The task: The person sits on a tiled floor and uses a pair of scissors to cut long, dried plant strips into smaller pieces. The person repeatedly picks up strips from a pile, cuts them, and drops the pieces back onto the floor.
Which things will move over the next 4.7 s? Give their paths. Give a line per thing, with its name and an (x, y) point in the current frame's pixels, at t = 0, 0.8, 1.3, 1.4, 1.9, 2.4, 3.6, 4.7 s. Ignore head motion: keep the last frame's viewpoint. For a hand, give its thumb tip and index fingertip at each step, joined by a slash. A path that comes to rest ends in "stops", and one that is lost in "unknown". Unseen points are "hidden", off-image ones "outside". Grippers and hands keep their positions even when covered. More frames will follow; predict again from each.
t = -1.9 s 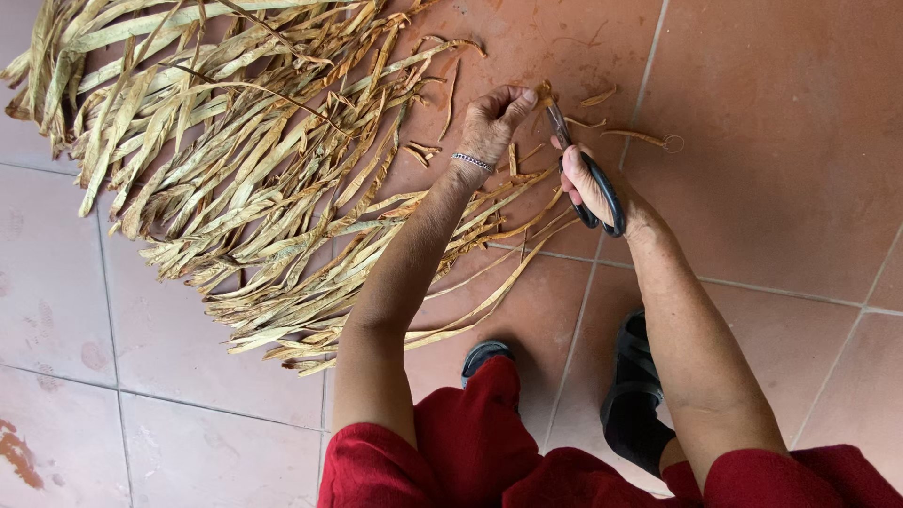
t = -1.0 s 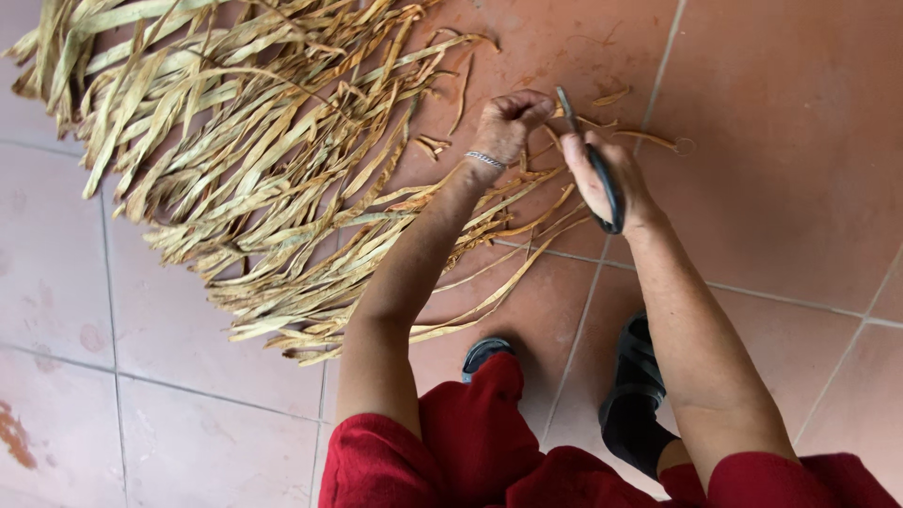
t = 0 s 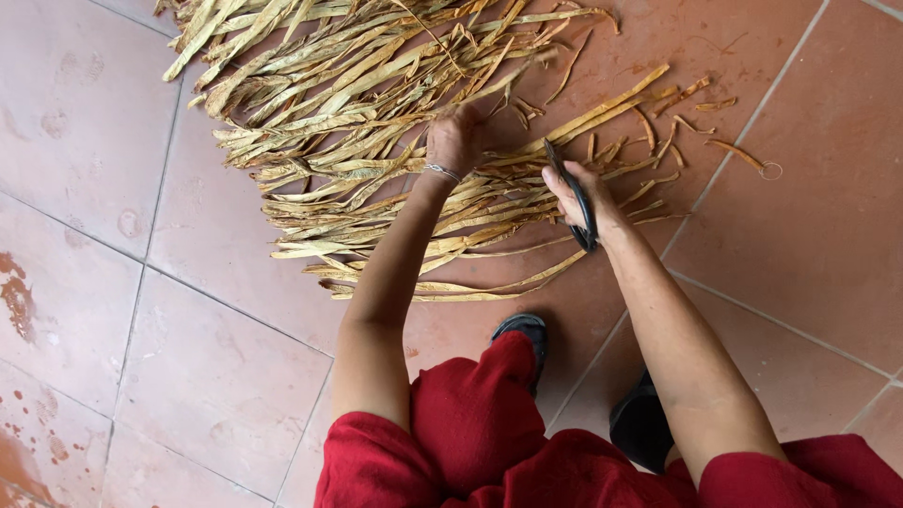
black-handled scissors: (571, 195) (556, 178) (600, 159) (611, 157) (618, 189) (602, 184) (612, 170) (556, 162)
thin twisted dried strip: (459, 116) (464, 150) (464, 159) hidden hidden hidden hidden hidden
thin tan dried strip: hidden hidden hidden hidden (539, 109) (521, 131) hidden hidden
tapered dried strip: hidden hidden hidden hidden hidden hidden (463, 68) (484, 123)
left hand: (477, 124)/(478, 118) (484, 146)/(482, 146) (491, 163)/(488, 156) (495, 153)/(487, 140) (549, 112)/(555, 106) (535, 137)/(544, 122) (484, 81)/(483, 73) (493, 124)/(495, 126)
right hand: (545, 172)/(548, 176) (547, 151)/(533, 150) (602, 122)/(579, 129) (615, 122)/(589, 129) (619, 157)/(591, 155) (602, 156)/(572, 152) (611, 140)/(588, 136) (532, 145)/(525, 135)

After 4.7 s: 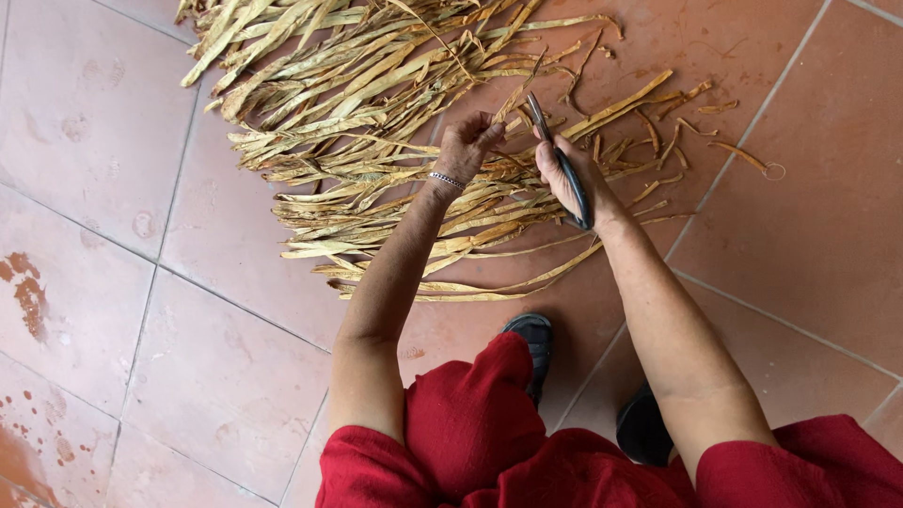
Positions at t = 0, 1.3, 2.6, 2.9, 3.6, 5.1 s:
black-handled scissors: (562, 164) (548, 199) (629, 91) (658, 53) (566, 184) (586, 137)
wavy dried strip: hidden hidden hidden hidden (460, 84) (482, 139)
left hand: (500, 128)/(502, 130) (461, 104)/(464, 114) (478, 191)/(479, 157) (463, 201)/(469, 170) (476, 136)/(471, 106) (488, 144)/(487, 143)
right hand: (539, 146)/(531, 137) (551, 172)/(526, 171) unknown

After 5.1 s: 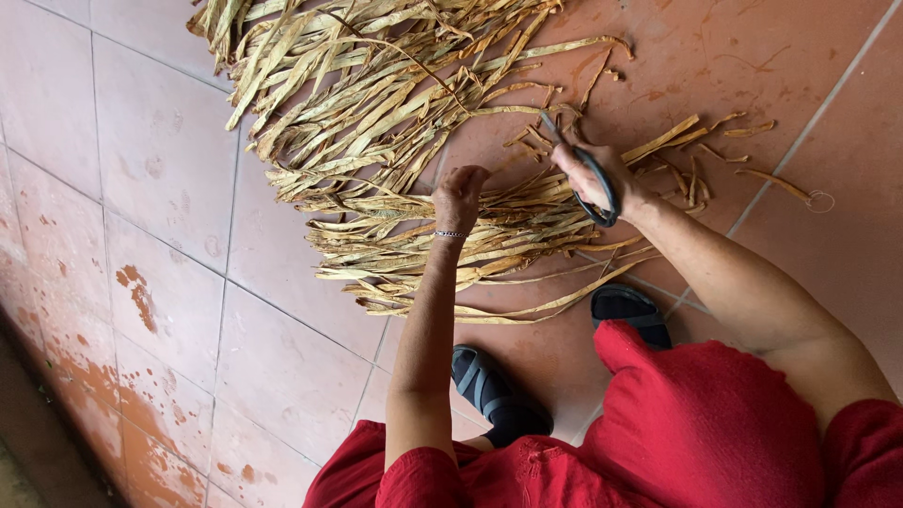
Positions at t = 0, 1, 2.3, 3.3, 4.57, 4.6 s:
black-handled scissors: (583, 172) (576, 182) (610, 156) (613, 157) (607, 151) (606, 151)
wavy dried strip: (477, 175) (447, 172) (447, 172) hidden hidden hidden
pale dried strip with brown stem: (412, 59) (391, 73) (239, 290) (409, 289) stops
left hand: (488, 174)/(488, 172) (442, 80)/(446, 77) (169, 301)/(161, 287) (515, 124)/(523, 105) (502, 115)/(495, 102) (500, 115)/(492, 100)
right hand: (565, 146)/(556, 167) (549, 176)/(559, 179) (590, 134)/(582, 144) (598, 141)/(587, 148) (592, 135)/(581, 138) (590, 137)/(578, 139)

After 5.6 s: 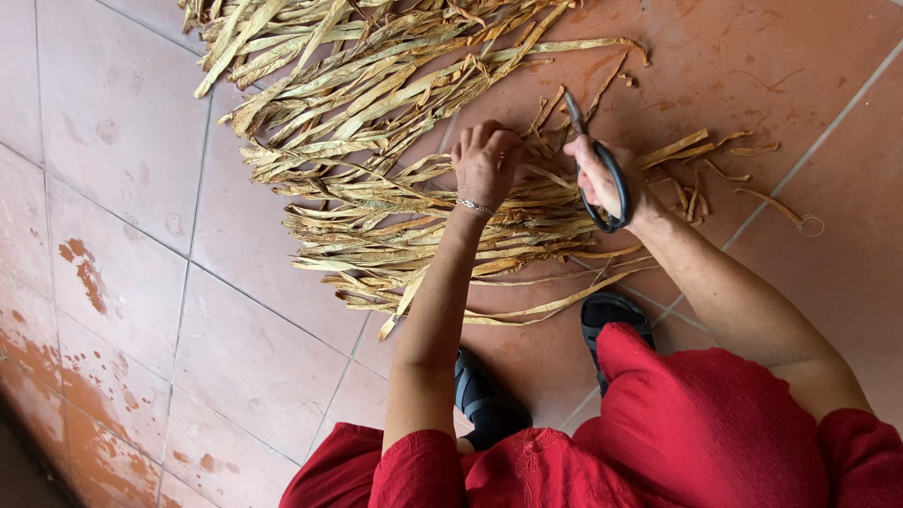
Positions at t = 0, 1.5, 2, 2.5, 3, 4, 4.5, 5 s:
black-handled scissors: (594, 165) (582, 170) (601, 171) (603, 177) (604, 174) (620, 167) (614, 165) (606, 174)
folded golden dried strip: hidden hidden (528, 115) (520, 148) (517, 149) (520, 168) hidden hidden
left hand: (520, 148)/(515, 142) (487, 167)/(487, 158) (534, 111)/(519, 113) (516, 157)/(520, 145) (511, 162)/(516, 155) (523, 179)/(528, 168) (475, 113)/(470, 86) (484, 96)/(482, 84)
right hand: (581, 144)/(566, 159) (573, 145)/(553, 161) (592, 144)/(571, 161) (590, 169)/(572, 165) (586, 165)/(572, 166) (605, 154)/(588, 153) (602, 152)/(585, 153) (592, 163)/(576, 165)

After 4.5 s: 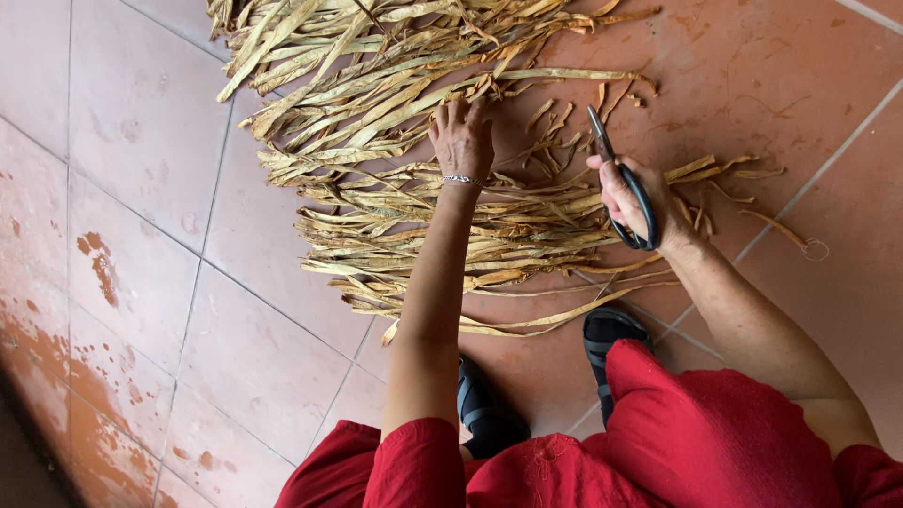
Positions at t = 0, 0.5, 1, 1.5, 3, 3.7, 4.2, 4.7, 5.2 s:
black-handled scissors: (619, 181) (611, 189) (576, 212) (574, 194) (559, 191) (605, 164) (567, 189) (541, 185) (548, 181)
slender brown-tipped dried strip: hidden (492, 82) (495, 157) (488, 162) (491, 154) hidden hidden hidden hidden
thin brown dried strip: hidden hidden hidden hidden hidden hidden (475, 121) (473, 147) (479, 152)
left hand: (486, 125)/(482, 99) (495, 109)/(494, 98) (502, 160)/(499, 157) (501, 157)/(499, 153) (500, 156)/(498, 153) (509, 168)/(507, 157) (483, 126)/(480, 126) (488, 149)/(485, 146) (492, 154)/(491, 152)
right hand: (608, 168)/(591, 168) (598, 178)/(583, 179) (555, 206)/(550, 201) (557, 181)/(550, 191) (538, 180)/(551, 201) (597, 146)/(574, 155) (550, 177)/(539, 181) (518, 178)/(529, 189) (531, 166)/(535, 180)

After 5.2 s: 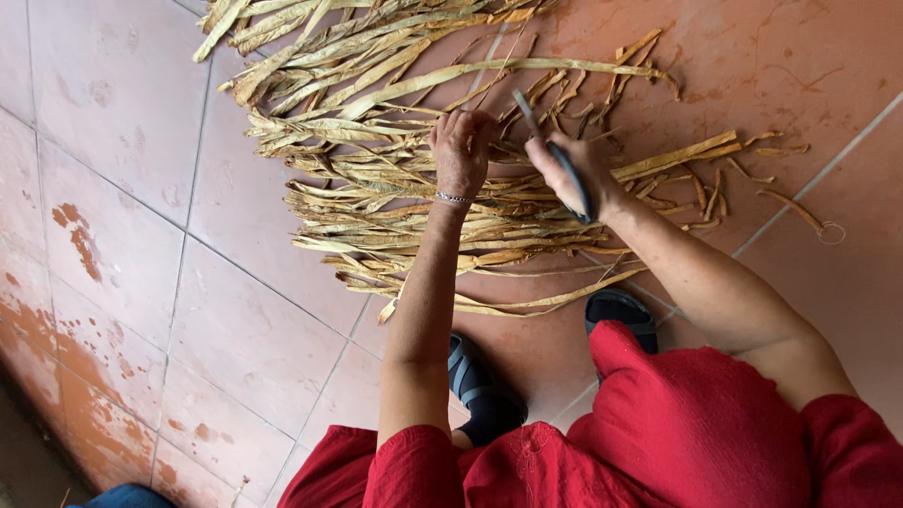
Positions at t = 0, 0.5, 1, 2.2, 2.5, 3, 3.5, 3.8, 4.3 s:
black-handled scissors: (555, 158) (598, 146) (553, 164) (590, 126) (602, 137) (599, 147) (681, 146) (635, 172) (650, 143)
frayed dried strip: hidden (480, 80) (484, 105) (495, 130) (503, 124) (503, 123) hidden hidden hidden
long pale arched dried strip: (473, 66) (473, 66) (473, 66) (473, 66) (473, 66) (473, 66) (485, 62) (482, 71) (481, 106)
left hand: (494, 127)/(493, 124) (483, 92)/(482, 80) (484, 112)/(483, 107) (495, 129)/(498, 123) (504, 127)/(505, 119) (499, 130)/(501, 122) (502, 77)/(506, 57) (500, 70)/(496, 70) (500, 103)/(497, 105)
right hand: (537, 141)/(540, 157) (596, 123)/(573, 132) (532, 142)/(526, 162) (571, 108)/(567, 124) (586, 122)/(570, 127) (592, 130)/(571, 139) (708, 116)/(654, 116) (647, 143)/(606, 148) (661, 113)/(625, 118)

